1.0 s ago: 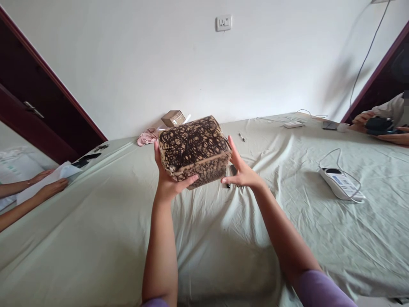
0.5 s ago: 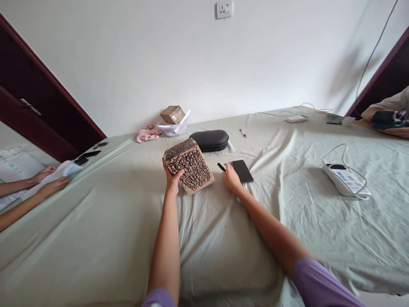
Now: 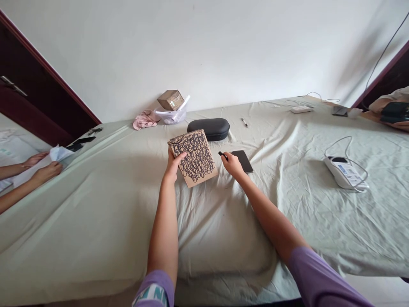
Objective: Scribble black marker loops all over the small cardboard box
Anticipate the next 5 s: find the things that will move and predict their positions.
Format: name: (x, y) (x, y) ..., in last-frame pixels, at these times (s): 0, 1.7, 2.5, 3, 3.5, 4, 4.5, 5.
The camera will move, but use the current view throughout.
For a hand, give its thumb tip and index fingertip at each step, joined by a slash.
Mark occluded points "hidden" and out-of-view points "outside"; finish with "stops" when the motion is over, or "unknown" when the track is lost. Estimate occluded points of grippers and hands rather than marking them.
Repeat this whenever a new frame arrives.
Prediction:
small cardboard box with black scribbles: (194, 158) (193, 158) (205, 154) (206, 154) (197, 154) (190, 154) stops
black marker: (229, 162) (235, 174) (220, 172) (219, 170) (241, 149) (235, 149) (241, 173) (234, 171)
black marker cap: (221, 154) (222, 165) hidden hidden (223, 166) stops
left hand: (186, 153)/(177, 142) (186, 152)/(178, 143) (198, 149)/(190, 147) (200, 148)/(190, 147) (195, 160)/(178, 140) (189, 161)/(171, 141) stops
right hand: (222, 157)/(220, 160) (223, 169)/(219, 157) (204, 172)/(204, 172) (205, 168)/(206, 173) (239, 140)/(228, 144) (239, 143)/(230, 145) (238, 174)/(236, 173) (235, 173)/(231, 171)

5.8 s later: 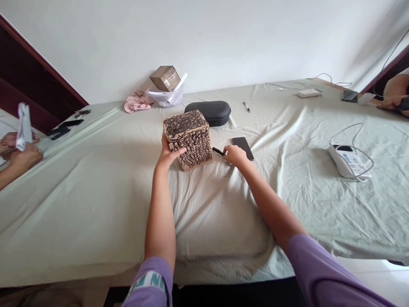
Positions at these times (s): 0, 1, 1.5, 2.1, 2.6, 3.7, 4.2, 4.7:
black marker: (226, 156) (223, 154) (215, 152) (213, 151) (212, 151) (218, 156) stops
black marker cap: (216, 150) (214, 149) (208, 146) hidden hidden (207, 149) stops
left hand: (187, 149)/(167, 126) (186, 149)/(169, 127) (180, 146)/(163, 128) (177, 147)/(160, 129) (178, 147)/(160, 128) (182, 146)/(165, 128) (183, 150)/(174, 135) (188, 151)/(179, 137)
right hand: (226, 157)/(223, 155) (223, 155)/(224, 155) (216, 158)/(211, 147) (207, 150)/(207, 143) (209, 146)/(211, 144) (236, 149)/(247, 144) (238, 147)/(251, 139) (242, 144)/(249, 137)

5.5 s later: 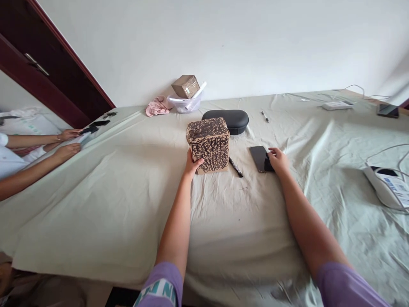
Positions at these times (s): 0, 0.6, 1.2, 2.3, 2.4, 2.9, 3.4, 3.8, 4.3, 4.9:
right hand: (269, 154)/(267, 150) (268, 160)/(263, 151) (268, 159)/(265, 148) (267, 162)/(264, 149) (267, 165)/(262, 149) (266, 166)/(262, 149) (265, 161)/(263, 148) (259, 158)/(258, 148) (260, 160)/(261, 148) (259, 161)/(261, 146)

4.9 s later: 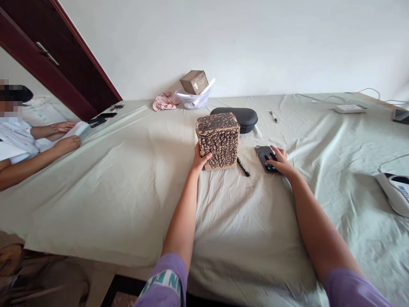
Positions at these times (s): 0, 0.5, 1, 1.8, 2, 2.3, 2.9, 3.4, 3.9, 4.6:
small cardboard box with black scribbles: (218, 141) (217, 141) (213, 139) (205, 137) stops
black marker: (243, 167) (243, 167) (243, 167) (248, 160) (247, 160) (248, 160) (247, 166) stops
black marker cap: (239, 161) (239, 161) (239, 161) (241, 149) (240, 151) (240, 153) (234, 161) stops
left hand: (211, 153)/(203, 139) (211, 154)/(203, 140) (207, 151)/(201, 139) (198, 147)/(194, 138) stops
right hand: (266, 161)/(269, 147) (269, 159)/(269, 146) (250, 160)/(249, 157) (243, 157)/(243, 160) (243, 157)/(242, 161) (243, 158)/(242, 160) (255, 152)/(263, 150) (257, 158)/(270, 148) (259, 157)/(273, 147) (258, 157)/(277, 143)

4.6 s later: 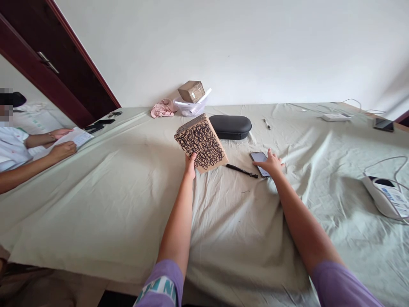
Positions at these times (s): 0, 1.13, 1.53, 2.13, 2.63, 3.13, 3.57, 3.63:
small cardboard box with black scribbles: (201, 143) (201, 144) (202, 144) (201, 144) (199, 144) (201, 131) (245, 124) (241, 133)
black marker: (242, 171) (242, 171) (242, 171) (242, 171) (242, 166) (259, 173) stops
left hand: (195, 152)/(193, 146) (195, 151)/(191, 145) (195, 151)/(193, 146) (195, 150)/(192, 146) (193, 151)/(190, 145) (197, 148)/(200, 140) (201, 161)/(179, 115) (202, 164)/(176, 113)
right hand: (252, 162)/(270, 149) (268, 154)/(270, 149) unknown

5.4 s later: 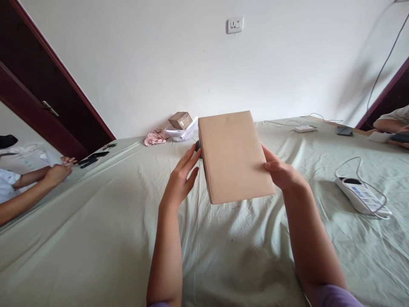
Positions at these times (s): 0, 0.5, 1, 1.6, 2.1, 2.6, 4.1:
small cardboard box with black scribbles: (235, 157) (224, 160) (213, 138) (226, 147) (212, 160) (175, 148) (203, 160)
black marker: (233, 187) (233, 187) (233, 187) (233, 187) (232, 186) (231, 185) (244, 203)
black marker cap: (220, 183) (220, 183) (220, 183) hidden hidden (222, 184) (261, 206)
left hand: (199, 168)/(199, 148) (215, 191)/(196, 145) (223, 169)/(179, 150) (224, 187)/(223, 184) (205, 186)/(198, 157) (175, 163)/(153, 144) (193, 158)/(178, 149)

